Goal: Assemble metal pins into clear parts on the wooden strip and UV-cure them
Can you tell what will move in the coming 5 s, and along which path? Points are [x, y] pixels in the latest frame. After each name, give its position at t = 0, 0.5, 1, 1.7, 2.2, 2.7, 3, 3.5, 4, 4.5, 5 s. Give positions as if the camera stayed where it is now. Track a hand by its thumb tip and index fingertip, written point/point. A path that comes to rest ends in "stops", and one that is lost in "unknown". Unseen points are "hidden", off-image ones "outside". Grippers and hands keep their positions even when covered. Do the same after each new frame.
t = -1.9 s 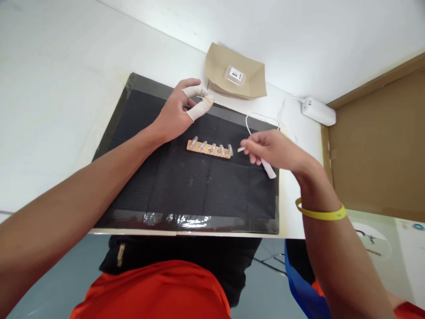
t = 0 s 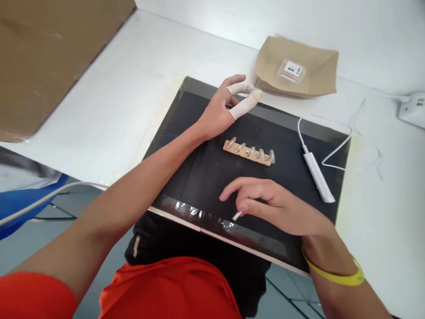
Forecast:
thin silver metal rod: [237, 215] [226, 209] [209, 192] [212, 212] [227, 255] [242, 273] [253, 285] [253, 254] [252, 273] [236, 271] [238, 258]
left hand: [257, 97]/[257, 97] [257, 91]/[256, 85] [246, 85]/[248, 84] [283, 186]/[305, 169] [290, 224]/[294, 214] [280, 259]/[289, 240] [287, 247]/[338, 189] [291, 236]/[339, 182] [297, 226]/[331, 177] [291, 240]/[330, 196] [313, 220]/[321, 193]
right hand: [237, 204]/[243, 221] [226, 198]/[225, 212] [210, 182]/[212, 199] [211, 199]/[218, 207] [235, 252]/[229, 247] [238, 273]/[242, 281] [252, 284]/[255, 289] [257, 248]/[252, 253] [258, 275]/[240, 256] [244, 280]/[229, 261] [249, 252]/[235, 255]

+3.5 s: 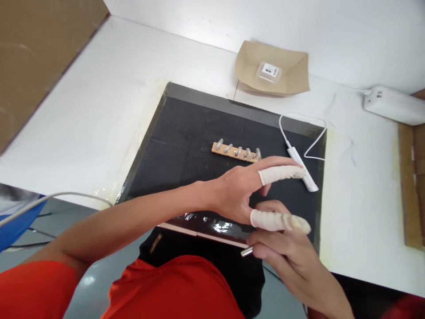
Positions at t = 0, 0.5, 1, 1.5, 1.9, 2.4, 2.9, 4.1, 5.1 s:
thin silver metal rod: [248, 252] [248, 271] [233, 271] [235, 258] [220, 240] [220, 242] [241, 235] [224, 222] [226, 224]
left hand: [280, 229]/[315, 175] [284, 219]/[309, 170] [280, 233]/[310, 188] [298, 211]/[303, 185] [283, 184]/[299, 166] [283, 184]/[293, 161] [277, 180]/[303, 158] [278, 189]/[309, 175] [277, 190]/[297, 180]
right hand: [251, 245]/[247, 251] [253, 271]/[235, 256] [241, 278]/[226, 262] [244, 251]/[232, 255] [233, 236]/[224, 240] [231, 239]/[222, 244] [251, 231]/[238, 237] [231, 221]/[232, 232] [237, 221]/[231, 234]

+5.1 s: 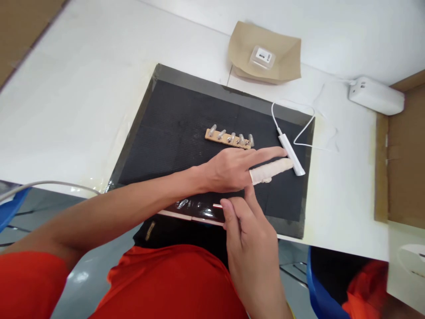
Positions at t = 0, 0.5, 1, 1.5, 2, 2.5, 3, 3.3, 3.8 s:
thin silver metal rod: [218, 206] [221, 220] [229, 230] [232, 235] [227, 234] [219, 219] [232, 221] [227, 218] [228, 213]
left hand: [267, 172]/[285, 161] [272, 179]/[286, 141] [276, 190]/[285, 138] [271, 202]/[285, 137] [262, 207]/[290, 144] [259, 194]/[285, 143] [265, 181]/[284, 146] [262, 195]/[282, 148] [266, 192]/[280, 153]
right hand: [229, 201]/[223, 215] [231, 219]/[212, 222] [243, 227]/[221, 228] [246, 232]/[222, 229] [240, 234]/[219, 227] [229, 220]/[216, 229] [241, 222]/[218, 224] [238, 213]/[223, 224] [237, 207]/[223, 214]

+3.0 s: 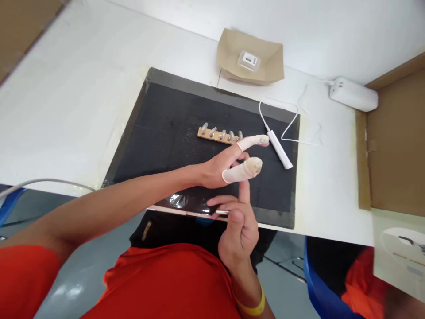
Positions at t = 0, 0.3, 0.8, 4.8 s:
thin silver metal rod: [224, 212] [219, 209] [220, 205] [190, 286]
left hand: [251, 171]/[270, 140] [249, 183]/[268, 142] [253, 181]/[268, 147] [268, 197]/[278, 160]
right hand: [232, 211]/[212, 216] [229, 203]/[216, 214] [229, 198]/[216, 206] [228, 265]/[228, 314]

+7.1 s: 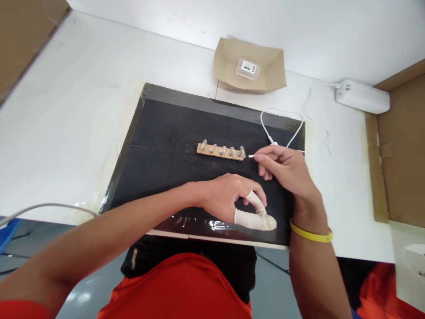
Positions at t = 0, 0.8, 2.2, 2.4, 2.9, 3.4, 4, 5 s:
thin silver metal rod: [252, 156] [248, 160] [258, 153] [249, 167] [257, 154] [251, 159] [245, 164] [249, 170]
left hand: [261, 228]/[262, 221] [266, 227]/[281, 204] [228, 245]/[292, 239] [217, 237]/[298, 198] [240, 182]/[301, 205] [256, 155]/[286, 179] [259, 207]/[276, 267] [248, 253]/[277, 238]
right hand: [252, 158]/[253, 160] [249, 159]/[250, 162] [259, 153]/[258, 157] [249, 163]/[250, 168] [257, 154]/[257, 158] [246, 173]/[245, 172] [246, 162]/[247, 166] [250, 164]/[252, 166]

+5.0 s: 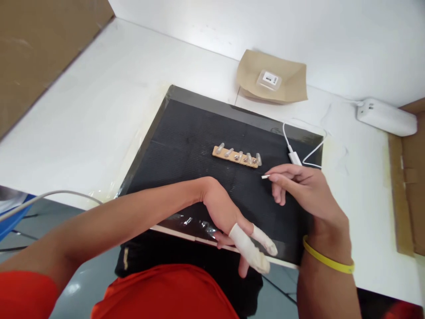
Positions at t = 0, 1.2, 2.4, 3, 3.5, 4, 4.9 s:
thin silver metal rod: [266, 176] hidden [230, 156] [217, 155] [229, 144] [259, 158] [240, 164]
left hand: [263, 263]/[290, 252] [241, 258]/[275, 264] [233, 250]/[276, 248] [250, 258]/[279, 250] [236, 249]/[271, 259] [223, 255]/[250, 281] [228, 265]/[267, 255]
right hand: [268, 171]/[268, 173] [242, 162]/[244, 167] [222, 158]/[229, 163] [213, 155]/[215, 161] [232, 145]/[231, 149] [257, 166]/[252, 156] [243, 168]/[236, 163]

